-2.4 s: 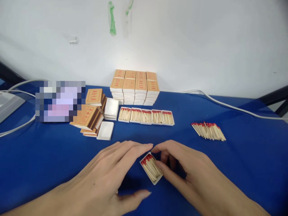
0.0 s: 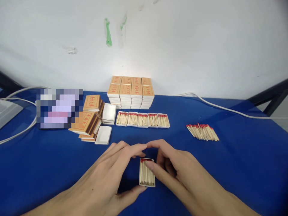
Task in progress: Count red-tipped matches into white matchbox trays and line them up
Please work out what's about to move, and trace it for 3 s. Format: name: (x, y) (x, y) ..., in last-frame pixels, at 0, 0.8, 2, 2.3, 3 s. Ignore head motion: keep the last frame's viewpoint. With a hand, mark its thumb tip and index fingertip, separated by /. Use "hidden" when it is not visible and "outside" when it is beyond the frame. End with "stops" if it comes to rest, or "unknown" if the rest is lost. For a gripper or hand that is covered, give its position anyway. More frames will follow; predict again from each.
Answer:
white tray filled with matches: (147, 172) (165, 140) (119, 135) stops
left hand: (138, 177)/(149, 148) (138, 188)/(147, 162) (144, 211)/(134, 210) (140, 210)/(132, 213) (139, 204)/(131, 212)
right hand: (147, 161)/(143, 155) (162, 148)/(161, 133) (120, 144)/(118, 128) (120, 143)/(119, 131) (122, 142)/(124, 144)

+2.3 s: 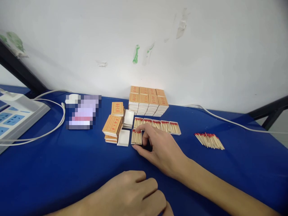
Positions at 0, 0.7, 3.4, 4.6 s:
empty white matchbox tray: (124, 137) (124, 137) (158, 162) (162, 173)
right hand: (137, 145)/(137, 134) (140, 144)/(142, 146) (169, 173)/(167, 177) (198, 131)/(218, 133)

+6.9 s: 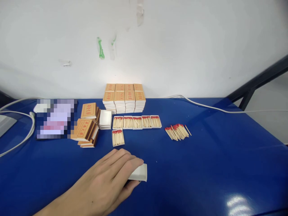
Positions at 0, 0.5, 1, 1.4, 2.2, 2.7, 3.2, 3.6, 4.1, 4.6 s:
left hand: (136, 174)/(144, 167) (136, 175)/(143, 163) (128, 167)/(131, 157) (123, 161)/(122, 163) (114, 151)/(117, 142) (107, 151)/(117, 143) (114, 152)/(120, 145) (130, 164)/(131, 157) (136, 172)/(135, 159) (138, 172)/(136, 160)

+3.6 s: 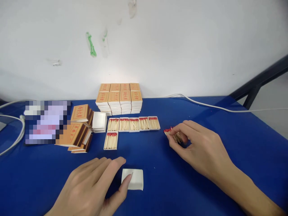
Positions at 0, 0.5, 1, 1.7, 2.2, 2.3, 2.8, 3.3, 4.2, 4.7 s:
red-tipped match: hidden (164, 135) (163, 138) (160, 144) stops
red-tipped match: hidden hidden hidden (165, 137) (165, 137) (165, 137) (164, 140) (161, 142) (160, 145) (160, 145)
left hand: (123, 173)/(125, 164) (130, 181)/(130, 166) (132, 182)/(131, 168) (133, 183)/(131, 171) stops
right hand: (170, 132)/(175, 140) (170, 135)/(170, 140) (165, 138)/(169, 143) (171, 133)/(175, 141) (170, 134)/(173, 141) (171, 134)/(174, 142) (166, 139)/(170, 146) (162, 140)/(169, 148) (169, 136)/(173, 142) (166, 142)/(172, 147)

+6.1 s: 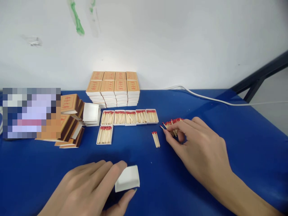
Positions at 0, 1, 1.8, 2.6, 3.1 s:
red-tipped match: (163, 130) (163, 132) (161, 137) (160, 137) (160, 140)
right hand: (169, 128)/(172, 135) (169, 131)/(171, 138) (165, 137)/(168, 142) (162, 135)/(166, 142) (174, 127)/(175, 134)

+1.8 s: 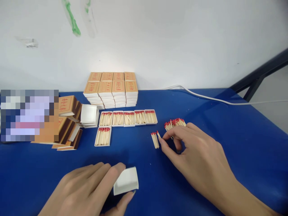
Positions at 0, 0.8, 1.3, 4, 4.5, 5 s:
right hand: (164, 137)/(167, 143) (162, 136)/(165, 143) (173, 128)/(174, 134) (172, 129)/(175, 135) (174, 128)/(176, 136) (176, 129)/(178, 138)

